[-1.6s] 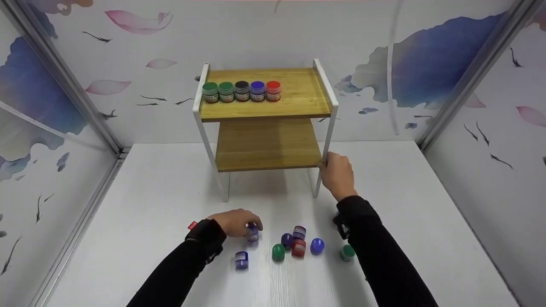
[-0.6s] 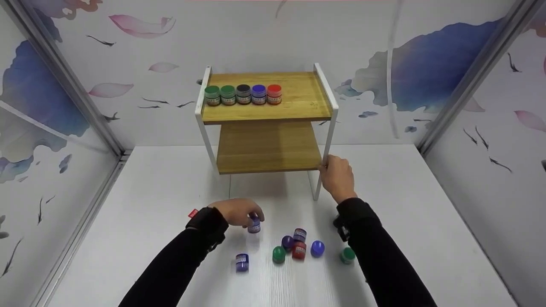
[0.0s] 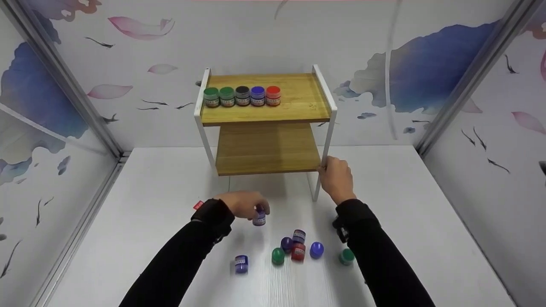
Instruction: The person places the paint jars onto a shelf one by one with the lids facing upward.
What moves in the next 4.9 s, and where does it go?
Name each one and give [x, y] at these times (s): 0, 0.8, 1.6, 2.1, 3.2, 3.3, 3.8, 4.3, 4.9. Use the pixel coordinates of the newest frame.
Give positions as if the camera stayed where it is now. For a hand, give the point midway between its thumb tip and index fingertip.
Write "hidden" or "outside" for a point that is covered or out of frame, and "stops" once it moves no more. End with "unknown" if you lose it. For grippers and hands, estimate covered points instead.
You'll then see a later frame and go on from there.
light blue paint jar: [258, 217] [274, 197] [293, 164] [295, 127] [292, 98] stops
left hand: [267, 217] [282, 198] [301, 165] [304, 128] [297, 98] [297, 98] [299, 97] [304, 101] [305, 140]

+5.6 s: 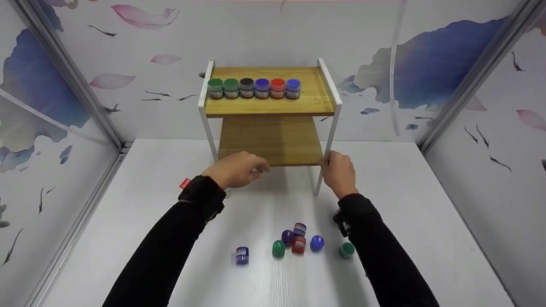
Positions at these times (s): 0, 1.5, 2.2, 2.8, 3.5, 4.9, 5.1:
dark blue paint jar: [242, 255] [241, 256] [246, 240] [253, 236] [254, 235] [266, 209] [269, 206]
left hand: [269, 176] [251, 254] [250, 242] [262, 239] [264, 235] [277, 213] [279, 211]

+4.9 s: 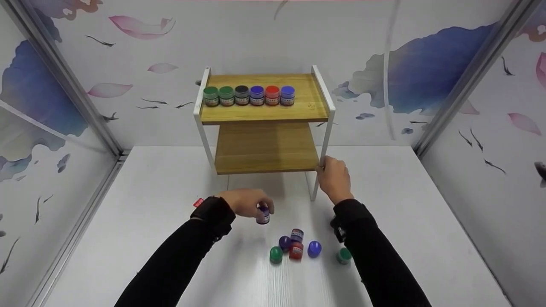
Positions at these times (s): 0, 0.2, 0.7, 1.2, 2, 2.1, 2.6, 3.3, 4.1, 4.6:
dark blue paint jar: [263, 215] [266, 212] [276, 202] [287, 186] [303, 145] [304, 140] [304, 102] [305, 98] stops
left hand: [273, 219] [275, 217] [287, 206] [298, 189] [313, 147] [314, 141] [312, 105] [308, 98] [309, 106] [297, 124]

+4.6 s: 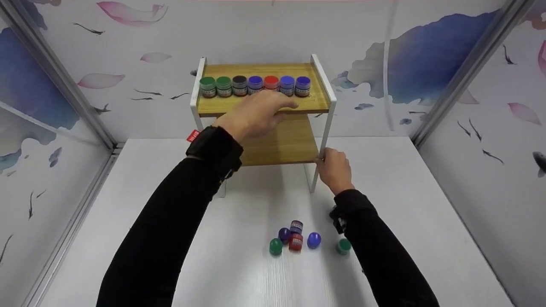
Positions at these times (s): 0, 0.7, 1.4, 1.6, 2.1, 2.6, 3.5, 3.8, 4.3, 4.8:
green paint jar: [276, 246] [276, 246] [276, 246] [276, 246] [276, 246] [273, 247] [269, 245] [269, 244] [267, 242] [266, 237]
left hand: [297, 115] [249, 155] [217, 164] stops
right hand: [321, 162] [326, 169] [316, 203] [307, 213] [282, 235] [278, 246] [273, 244] [272, 243] [270, 241] [270, 235]

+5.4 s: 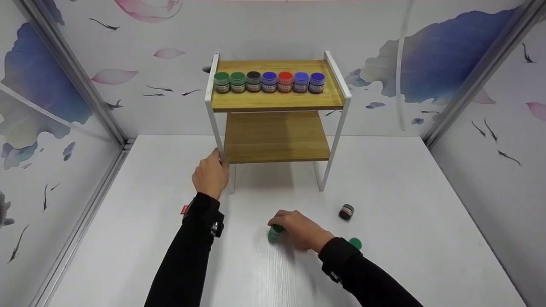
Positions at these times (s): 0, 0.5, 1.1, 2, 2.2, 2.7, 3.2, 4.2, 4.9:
green paint jar: [275, 232] [275, 224] [271, 206] [255, 166] [252, 160] [243, 153] [235, 149] stops
right hand: [280, 228] [278, 222] [273, 207] [259, 166] [257, 160] [247, 154] [240, 149] [238, 144] [264, 164]

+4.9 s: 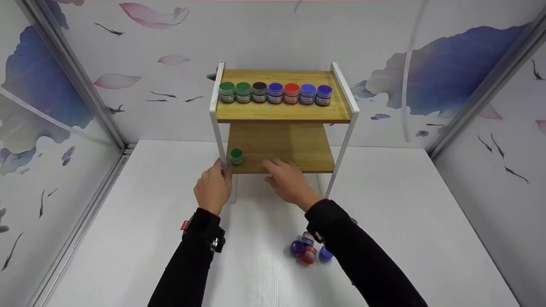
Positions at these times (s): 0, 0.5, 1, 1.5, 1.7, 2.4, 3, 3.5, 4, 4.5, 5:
dark purple paint jar: [296, 248] [296, 248] [296, 248] [296, 248] [295, 247] [292, 245] [287, 237] [289, 236] [288, 233] stops
right hand: [267, 175] [280, 203] [291, 234] [292, 249] [294, 251] [298, 249] [293, 238] [294, 238] [290, 234] stops

